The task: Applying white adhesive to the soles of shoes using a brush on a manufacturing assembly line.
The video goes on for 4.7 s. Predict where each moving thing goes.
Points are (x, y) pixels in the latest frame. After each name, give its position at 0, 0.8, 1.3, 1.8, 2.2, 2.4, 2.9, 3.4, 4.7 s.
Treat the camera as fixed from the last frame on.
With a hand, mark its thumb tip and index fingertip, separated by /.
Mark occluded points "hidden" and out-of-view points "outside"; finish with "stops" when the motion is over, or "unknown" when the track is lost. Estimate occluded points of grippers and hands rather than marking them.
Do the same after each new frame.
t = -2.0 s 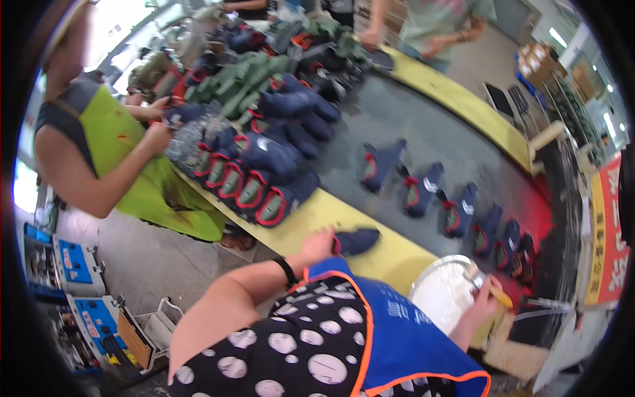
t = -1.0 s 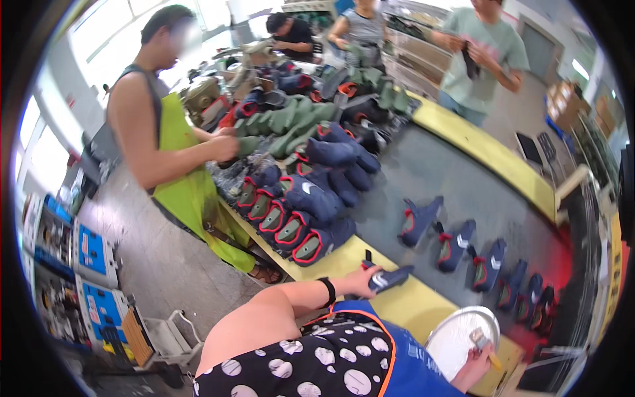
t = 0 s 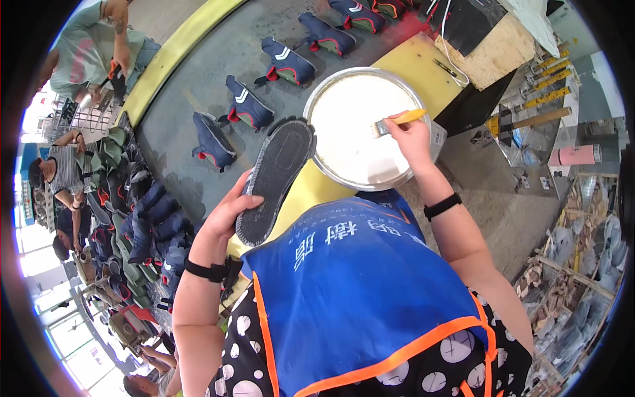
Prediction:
yellow-handled glue brush: (397, 121) (377, 134) (369, 129) (364, 133) (351, 155) (364, 120) (351, 149) (359, 116) (396, 108)
navy shoe with white chevrons: (275, 181) (305, 186) (299, 190) (293, 182) (291, 178) (292, 183) (285, 182) (287, 187) (206, 171)
left hand: (261, 200)/(267, 171) (282, 194)/(303, 175) (277, 205)/(294, 177) (274, 204)/(285, 166) (277, 203)/(277, 160) (277, 209)/(279, 162) (269, 203)/(282, 169) (265, 205)/(283, 171) (206, 171)/(212, 167)
right hand: (386, 122)/(391, 120) (361, 141)/(363, 134) (354, 133)/(360, 130) (349, 131)/(358, 136) (331, 154)/(343, 158) (350, 120)/(360, 123) (334, 146)/(346, 151) (345, 117)/(355, 123) (387, 99)/(391, 103)

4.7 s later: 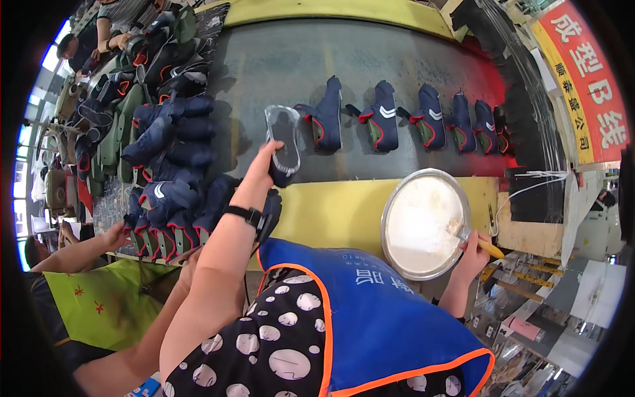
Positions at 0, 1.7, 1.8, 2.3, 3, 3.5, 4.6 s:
yellow-handled glue brush: (474, 240) (466, 229) (466, 230) (461, 223) (450, 219) (433, 226) (443, 246)
navy shoe with white chevrons: (283, 144) (289, 110) stops
navy shoe with red trim: (150, 140) (138, 142) (138, 142) (245, 238) (245, 230) (252, 228) (373, 246)
left hand: (281, 142)/(283, 140) (131, 135)/(127, 114) (127, 137)/(124, 113) (245, 211)/(247, 189) (263, 265)/(220, 237) (240, 263)/(239, 219) (362, 253)/(368, 235)
right hand: (474, 231)/(473, 234) (469, 224)/(465, 227) (468, 224)/(465, 227) (463, 217)/(460, 218) (451, 214)/(449, 214) (427, 223)/(430, 221) (436, 246)/(439, 242)

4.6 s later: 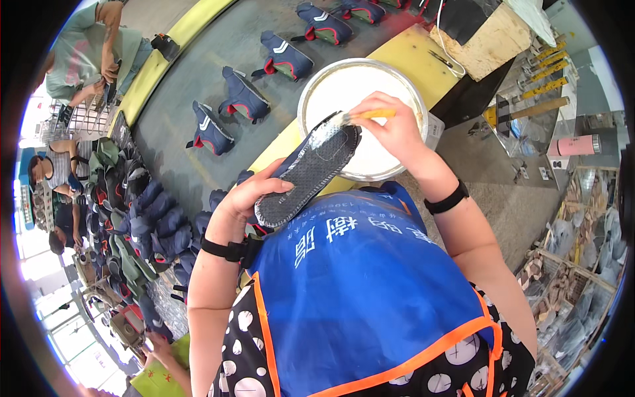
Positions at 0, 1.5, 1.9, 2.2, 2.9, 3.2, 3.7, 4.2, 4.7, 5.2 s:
yellow-handled glue brush: (362, 116) (342, 131) (359, 96) (362, 101) (318, 115) (350, 97) (372, 99) (468, 80) (478, 81) (429, 68)
navy shoe with red trim: (309, 171) (286, 167) (291, 172) (292, 175) (287, 179) (290, 173) (265, 138) (233, 121) (227, 114) (233, 106)
navy shoe with white chevrons: (248, 207) (248, 207) (248, 207) (248, 207) (248, 207) (248, 207) (248, 207) (248, 207) (248, 207) (307, 167)
left hand: (288, 184)/(301, 165) (280, 196)/(270, 156) (279, 200)/(276, 161) (275, 200)/(280, 165) (275, 199)/(278, 164) (276, 202)/(273, 163) (245, 163)/(273, 160) (236, 117)/(239, 119) (240, 120)/(216, 129) (322, 187)/(293, 178)
right hand: (354, 122)/(354, 116) (331, 127)/(343, 133) (337, 96)/(348, 98) (346, 103)/(358, 107) (303, 123)/(314, 123) (335, 100)/(345, 106) (357, 98)/(362, 104) (462, 73)/(466, 78) (465, 71)/(470, 78) (425, 60)/(429, 66)

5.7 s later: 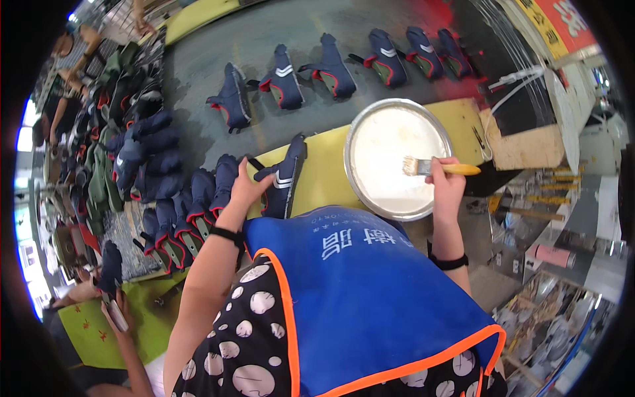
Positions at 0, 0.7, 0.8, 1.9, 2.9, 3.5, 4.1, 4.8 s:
yellow-handled glue brush: (439, 168) (420, 165) (421, 166) (389, 153) (369, 146) (338, 150) (399, 145) (349, 146)
navy shoe with white chevrons: (284, 181) (289, 173) (294, 172) (311, 189) (304, 194) (296, 197) (254, 196) (270, 178)
left hand: (276, 183)/(247, 158) (269, 187)/(276, 162) (275, 187)/(282, 161) (287, 202)/(301, 173) (284, 202)/(298, 178) (274, 196)/(300, 186) (237, 208)/(250, 179) (253, 201)/(268, 162)
right hand: (432, 159)/(434, 163) (414, 159)/(413, 159) (414, 159)/(413, 159) (377, 150)/(383, 154) (354, 144)/(364, 147) (329, 157)/(328, 149) (374, 142)/(382, 145) (336, 137)/(346, 141)

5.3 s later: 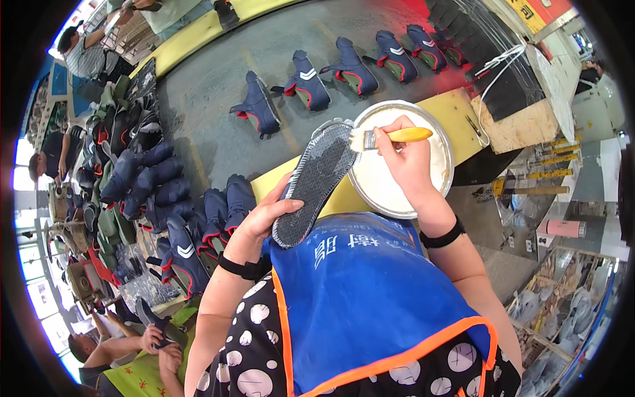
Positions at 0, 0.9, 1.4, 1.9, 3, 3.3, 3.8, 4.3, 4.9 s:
yellow-handled glue brush: (388, 137) (425, 156) (409, 139) (408, 152) (411, 165) (425, 172) (412, 160) (389, 169) (399, 165)
navy shoe with white chevrons: (314, 183) (218, 133) (229, 127) stops
navy shoe with white chevrons: (238, 198) (238, 198) (241, 207) (296, 199) (310, 199) (277, 222) (321, 196) (330, 200) (315, 206)
left hand: (300, 203)/(307, 171) (238, 135)/(214, 134) (257, 195)/(237, 191) (291, 213)/(279, 190) (289, 217)/(292, 183) (256, 238)/(265, 202) (298, 202)/(309, 178) (306, 205)/(322, 187) (290, 212)/(309, 191)
right hand: (371, 137)/(381, 141) (424, 148)/(427, 154) (408, 132)/(411, 136) (404, 145)/(406, 148) (400, 164)/(406, 161) (415, 169)/(419, 167) (403, 160)/(408, 155) (383, 176)/(386, 170) (387, 163)/(392, 164)

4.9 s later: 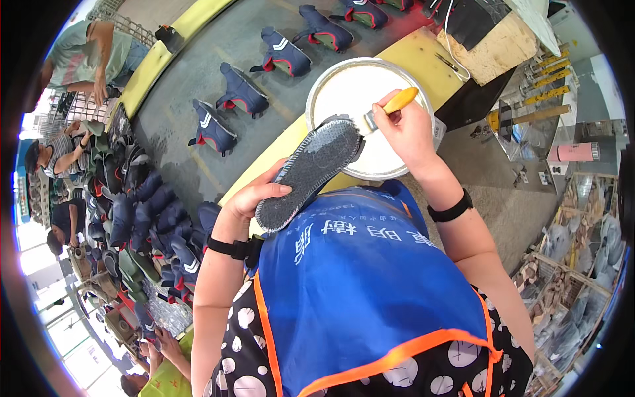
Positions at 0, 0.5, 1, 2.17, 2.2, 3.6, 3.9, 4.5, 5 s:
yellow-handled glue brush: (385, 109) (367, 118) (357, 130) (333, 122) (334, 120) (393, 106) (368, 93) (358, 108) (376, 118)
navy shoe with white chevrons: (309, 174) (301, 171) (297, 172) (295, 185) (294, 184) (199, 153) stops
navy shoe with red trim: (119, 220) (119, 220) (119, 220) (119, 220) (119, 220) (119, 220) (119, 220) (134, 206) (280, 187)
left hand: (286, 188)/(302, 163) (281, 195)/(289, 159) (282, 198)/(281, 156) (267, 197)/(291, 173) (267, 197)/(290, 173) (203, 155)/(188, 156) (121, 218)/(109, 212) (131, 221)/(124, 222) (257, 192)/(248, 188)
right hand: (371, 111)/(378, 110) (353, 114)/(366, 122) (344, 128)/(357, 134) (325, 123)/(330, 117) (321, 127)/(327, 121) (392, 96)/(394, 102) (366, 82)/(367, 89) (352, 99)/(355, 102) (368, 111)/(373, 119)

